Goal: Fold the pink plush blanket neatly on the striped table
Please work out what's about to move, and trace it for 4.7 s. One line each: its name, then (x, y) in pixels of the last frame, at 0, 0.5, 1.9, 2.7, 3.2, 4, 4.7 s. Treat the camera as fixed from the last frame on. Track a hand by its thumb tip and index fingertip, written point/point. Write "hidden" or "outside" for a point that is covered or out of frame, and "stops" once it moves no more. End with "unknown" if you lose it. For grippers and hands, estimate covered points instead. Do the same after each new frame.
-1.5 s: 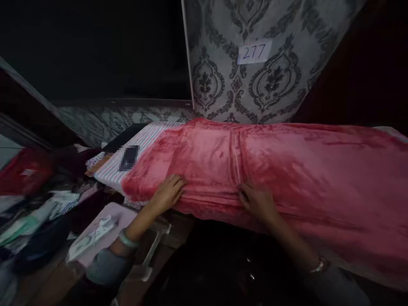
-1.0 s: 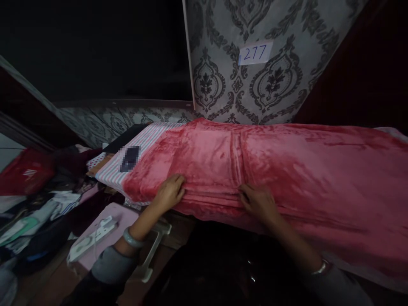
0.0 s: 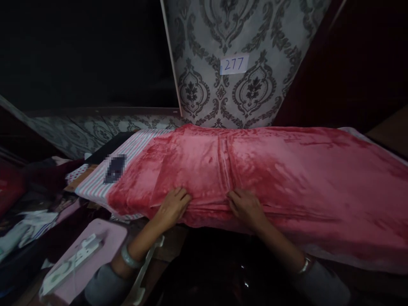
left hand: (188, 200)/(192, 201) (203, 200)/(208, 197) (221, 147)/(218, 136) (218, 141)/(221, 140) (223, 142)/(223, 139) (240, 150)/(232, 141) (248, 199)/(245, 177)
right hand: (232, 197)/(229, 200) (232, 200)/(225, 197) (226, 198)/(223, 198) (219, 199)/(219, 198) (226, 199)/(219, 198) (233, 203)/(227, 189) (304, 182)/(304, 175)

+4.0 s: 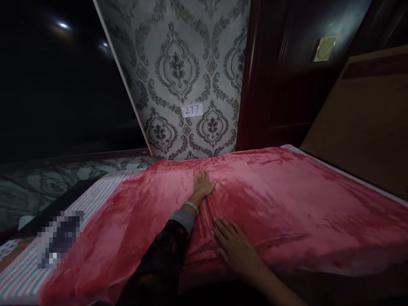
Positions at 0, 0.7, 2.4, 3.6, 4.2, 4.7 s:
left hand: (214, 181)/(206, 173) (230, 238)/(223, 211) (224, 232)/(220, 211) (222, 233)/(222, 215) (224, 235)/(223, 217) (220, 238)/(223, 226)
right hand: (217, 247)/(209, 230) (274, 204)/(272, 195) (249, 173)/(252, 176) (247, 167)/(248, 166) (212, 170)/(210, 169) (210, 169)/(211, 171)

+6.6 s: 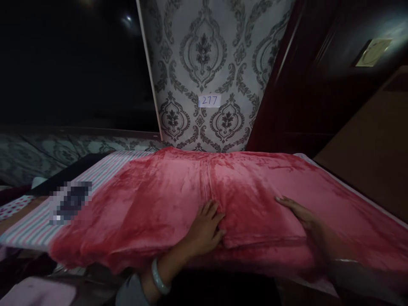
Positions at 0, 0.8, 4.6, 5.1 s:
pink plush blanket: (214, 200) (172, 205) (210, 199) (211, 201)
left hand: (223, 233)/(226, 215) (206, 260)/(211, 240) (176, 198)/(173, 186) (164, 189)/(157, 178)
right hand: (286, 206)/(278, 198) (154, 175)/(155, 167) (256, 204)/(258, 188) (270, 204)/(274, 191)

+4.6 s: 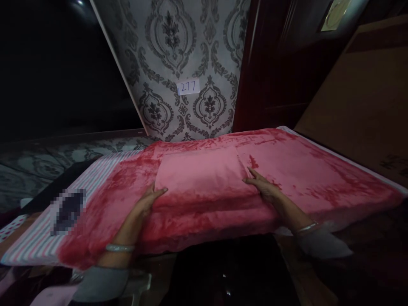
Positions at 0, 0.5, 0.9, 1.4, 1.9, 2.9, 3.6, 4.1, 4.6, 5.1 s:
pink plush blanket: (204, 183) (205, 184) (204, 186) (207, 193) (206, 188) stops
left hand: (170, 187)/(166, 177) (158, 182)/(149, 173) (187, 162)/(182, 154) (189, 167)/(183, 160) (186, 165)/(181, 158) (215, 222)/(220, 202) (199, 221)/(199, 200) (204, 225)/(202, 204) (187, 220)/(190, 204) (187, 227)/(187, 205)
right hand: (244, 177)/(246, 165) (256, 175)/(259, 164) (218, 155)/(219, 148) (223, 162)/(225, 156) (223, 161)/(224, 155) (217, 162)/(215, 155) (181, 189)/(172, 182) (189, 166)/(186, 160) (174, 181)/(169, 170) (164, 175)/(161, 170)

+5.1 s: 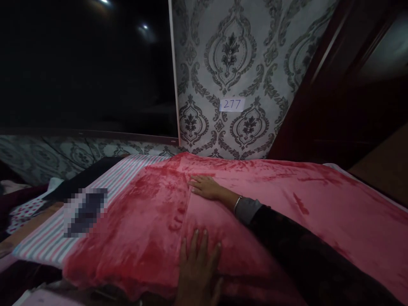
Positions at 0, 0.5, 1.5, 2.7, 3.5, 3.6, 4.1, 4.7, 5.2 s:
pink plush blanket: (237, 223) (239, 225) (239, 216) (246, 216) (240, 216) (240, 217) (252, 225) (242, 217) (241, 216)
left hand: (213, 270)/(220, 243) (212, 268)/(219, 243) (287, 218)/(289, 199) (309, 242)/(308, 221) (301, 202)/(297, 198) (301, 202)/(298, 196) (290, 215)/(286, 202) (266, 198)/(266, 185) (264, 191)/(261, 179)
right hand: (191, 190)/(187, 183) (192, 185)/(189, 175) (278, 261)/(271, 236) (304, 275)/(295, 248) (307, 278)/(298, 251) (305, 276)/(297, 250) (306, 270)/(289, 247) (267, 272)/(259, 244) (267, 270)/(259, 242)

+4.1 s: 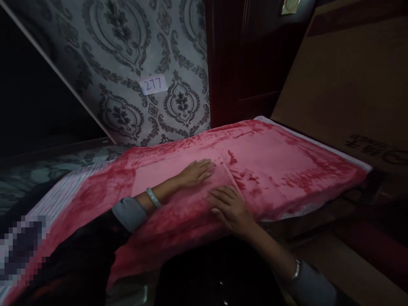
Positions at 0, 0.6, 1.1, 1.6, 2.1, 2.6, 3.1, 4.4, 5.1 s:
left hand: (211, 174)/(214, 165) (203, 167)/(204, 156) (202, 161)/(201, 152) (194, 193)/(200, 183) (185, 174)/(188, 163) (184, 177)/(186, 166) (166, 187)/(170, 174) (158, 217)/(158, 198) (235, 225)/(237, 198)
right hand: (212, 209)/(203, 198) (199, 221)/(192, 205) (198, 220)/(193, 204) (179, 234)/(173, 218) (184, 236)/(177, 217) (178, 232)/(171, 217) (165, 245)/(156, 230) (214, 203)/(209, 188) (204, 174)/(200, 165)

